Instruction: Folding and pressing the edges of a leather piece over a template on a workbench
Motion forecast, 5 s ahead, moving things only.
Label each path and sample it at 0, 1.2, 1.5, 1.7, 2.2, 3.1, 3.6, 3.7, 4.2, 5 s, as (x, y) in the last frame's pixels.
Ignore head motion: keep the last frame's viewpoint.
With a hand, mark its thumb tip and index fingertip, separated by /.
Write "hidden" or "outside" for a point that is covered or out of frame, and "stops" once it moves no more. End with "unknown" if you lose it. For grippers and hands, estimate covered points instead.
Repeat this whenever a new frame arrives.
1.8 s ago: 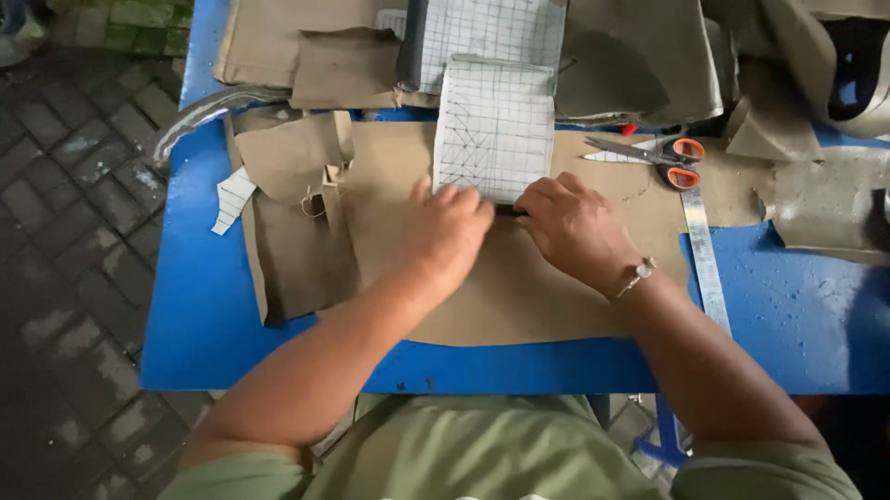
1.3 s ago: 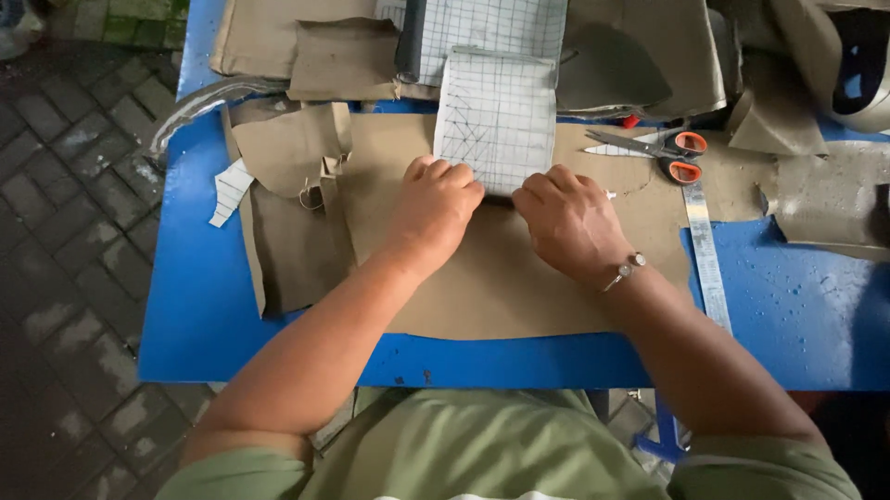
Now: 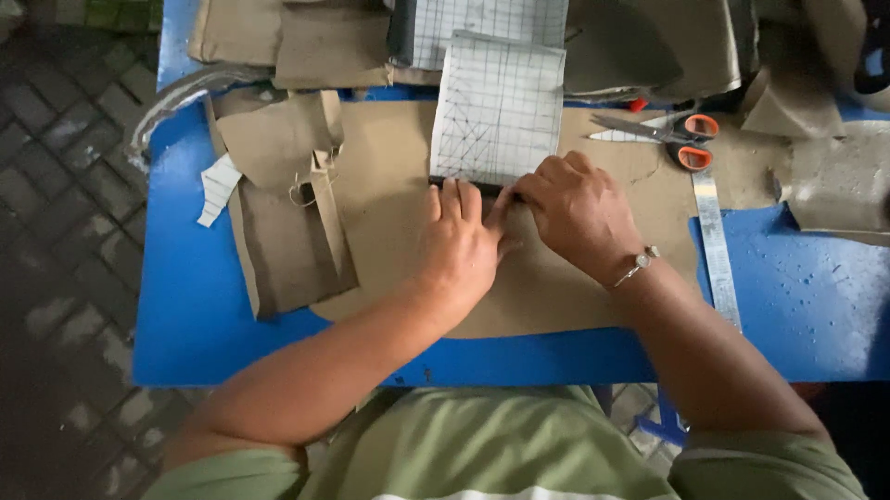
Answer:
small white glue tube: hidden (452, 145) (534, 166) (485, 153) (537, 167) (546, 152) hidden hidden hidden hidden
left hand: (501, 243)/(511, 187) (507, 247)/(492, 207) (518, 254)/(506, 193) (512, 258)/(505, 202) (516, 258)/(505, 197) (513, 255)/(507, 196) (475, 196)/(487, 195) (465, 192)/(472, 194) (455, 192)/(465, 202) (482, 183)/(484, 171)
right hand: (530, 195)/(524, 192) (435, 144)/(438, 124) (520, 165)/(527, 138) (473, 155)/(475, 133) (520, 163)/(524, 140) (533, 156)/(537, 138) (532, 203)/(534, 196) (535, 205)/(540, 199) (543, 201)/(542, 209) (544, 192)/(541, 197)

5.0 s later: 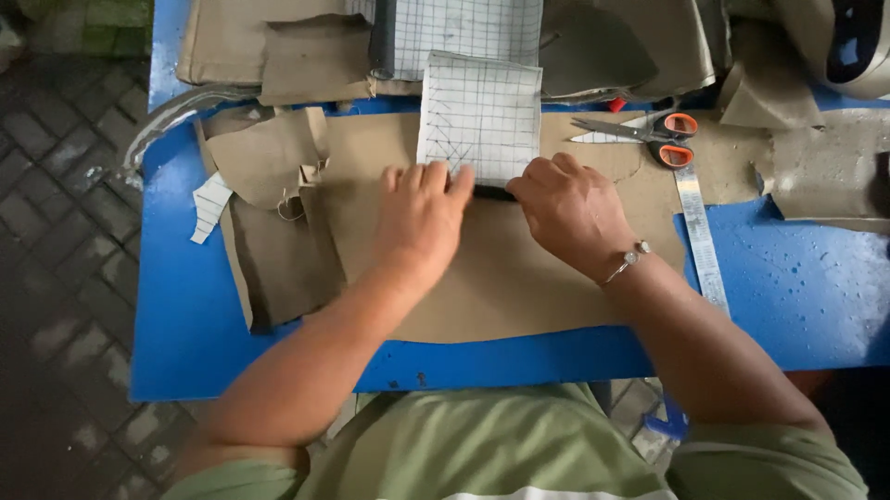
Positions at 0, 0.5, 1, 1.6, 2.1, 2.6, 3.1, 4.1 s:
small white glue tube: hidden hidden (522, 161) (498, 165) hidden hidden hidden hidden
left hand: (465, 189)/(467, 176) (500, 248)/(495, 190) (508, 261)/(496, 196) (504, 266)/(494, 199) (500, 261)/(486, 223) (511, 260)/(494, 199) (457, 202)/(463, 197) (451, 187)/(460, 186)
right hand: (527, 194)/(524, 199) (535, 175)/(523, 167) (513, 157)/(512, 132) (483, 153)/(479, 135) (424, 155)/(423, 139) (552, 153)/(552, 142) (517, 201)/(522, 193) (526, 189)/(524, 199)

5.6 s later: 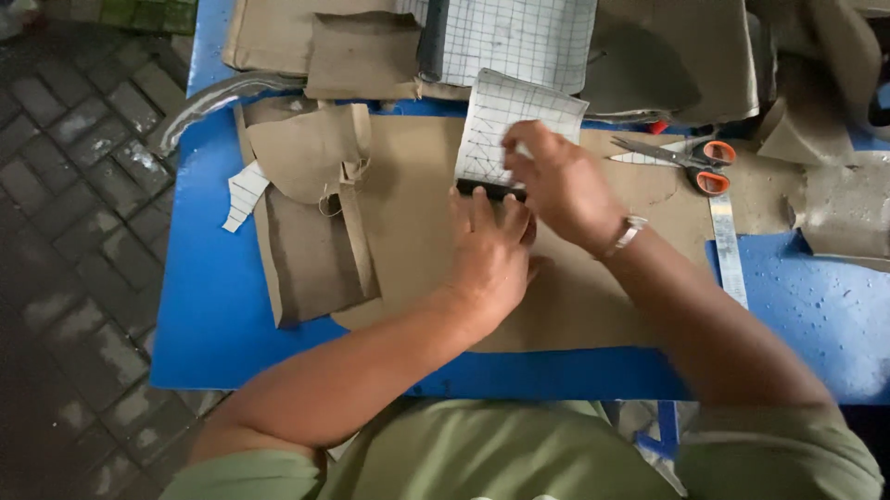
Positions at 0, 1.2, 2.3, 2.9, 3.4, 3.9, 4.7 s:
black leather piece with white grid backing: (517, 136) (522, 129) (518, 141) (523, 138) (522, 156) stops
small white glue tube: (516, 158) (488, 152) (558, 163) hidden hidden hidden hidden
left hand: (535, 267)/(526, 216) (530, 267)/(522, 221) (533, 263)/(530, 202) (508, 223)/(510, 202) (481, 197)/(491, 201) (477, 194)/(485, 192) (539, 254)/(523, 200)
right hand: (504, 161)/(504, 143) (474, 160)/(476, 139) (538, 164)/(543, 143) (550, 218)/(555, 199) (554, 209)/(556, 215) (553, 206)/(552, 203) (579, 176)/(573, 130)

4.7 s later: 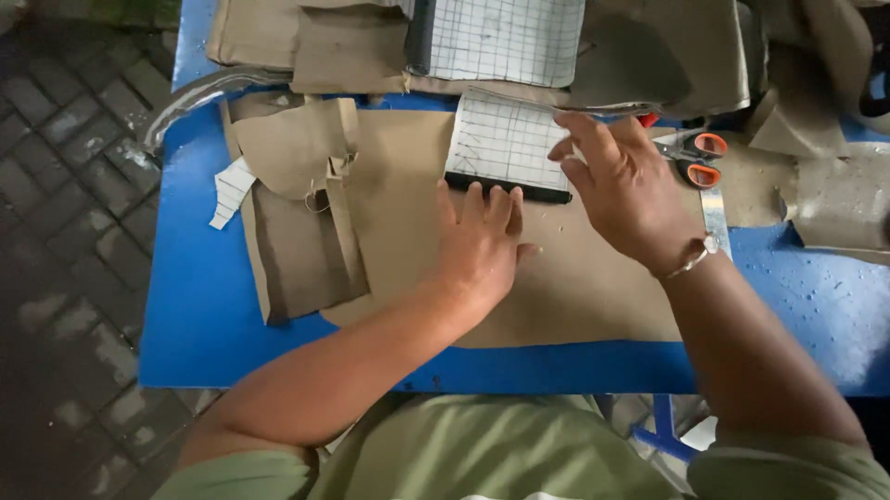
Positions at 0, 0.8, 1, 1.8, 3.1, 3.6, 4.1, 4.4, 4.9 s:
black leather piece with white grid backing: (509, 146) (520, 131) (502, 147) (497, 144) (513, 145) (511, 153) stops
small white glue tube: hidden (463, 146) (534, 153) (507, 145) hidden hidden hidden hidden (569, 158)
left hand: (530, 248)/(514, 195) (517, 250)/(510, 210) (527, 254)/(514, 201) (520, 250)/(515, 201) (473, 190)/(485, 185) (472, 191)/(480, 186) (526, 247)/(522, 194) stops
right hand: (568, 169)/(561, 123) (448, 145)/(443, 128) (517, 159)/(519, 144) (493, 158)/(490, 136) (547, 199)/(552, 194) (553, 200)/(545, 194) (552, 197)/(542, 185) (598, 165)/(596, 121) (556, 152)/(560, 129)

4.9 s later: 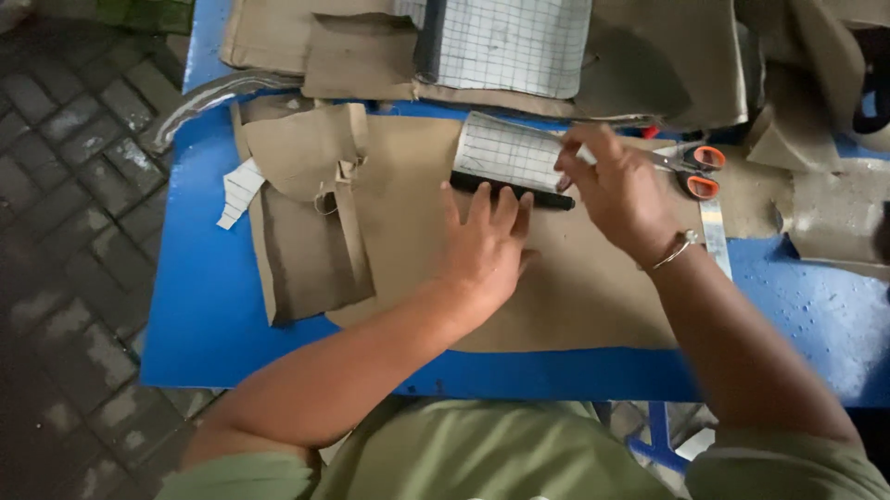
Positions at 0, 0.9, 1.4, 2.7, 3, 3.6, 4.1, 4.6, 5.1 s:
black leather piece with white grid backing: (513, 161) (507, 160) (502, 157) (515, 160) (510, 160) (493, 160) (513, 157) (516, 176) (509, 171)
small white glue tube: (574, 167) (547, 160) (527, 136) hidden (550, 150) hidden hidden hidden hidden
left hand: (531, 257)/(527, 199) (532, 259)/(527, 203) (526, 243)/(524, 199) (536, 251)/(530, 196) (536, 262)/(528, 201) (528, 266)/(524, 207) (525, 240)/(513, 222) (486, 209)/(500, 213) (522, 251)/(526, 209)
right hand: (561, 160)/(565, 138) (533, 161)/(536, 146) (514, 142)/(511, 118) (587, 170)/(572, 134) (539, 150)/(537, 134) (499, 147)/(497, 146) (547, 201)/(550, 189) (554, 214)/(557, 217) (554, 204)/(552, 209)

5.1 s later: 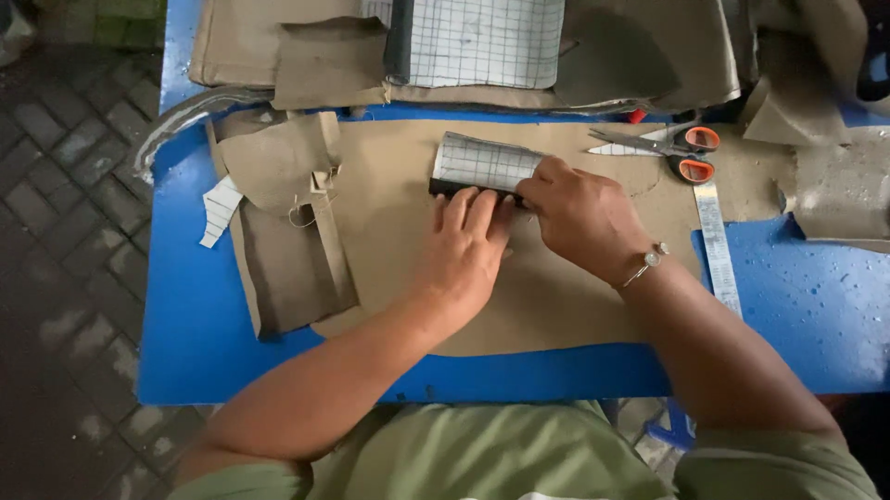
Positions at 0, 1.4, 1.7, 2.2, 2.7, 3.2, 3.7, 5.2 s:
black leather piece with white grid backing: (487, 169) (497, 175) (490, 170) (457, 166) (477, 171) (491, 169) (451, 174) (480, 171)
small white glue tube: hidden (573, 156) (519, 164) (460, 143) (504, 148) (536, 156) (435, 146) hidden
left hand: (506, 250)/(506, 208) (514, 257)/(508, 205) (511, 257)/(508, 201) (505, 261)/(498, 210) (512, 262)/(506, 203) (512, 260)/(506, 200) (508, 244)/(501, 219) (444, 204)/(461, 197)
right hand: (535, 200)/(534, 205) (563, 161)/(568, 130) (514, 175)/(523, 155) (455, 157)/(447, 141) (486, 163)/(480, 143) (533, 167)/(535, 145) (427, 158)/(425, 131) (524, 198)/(526, 192)

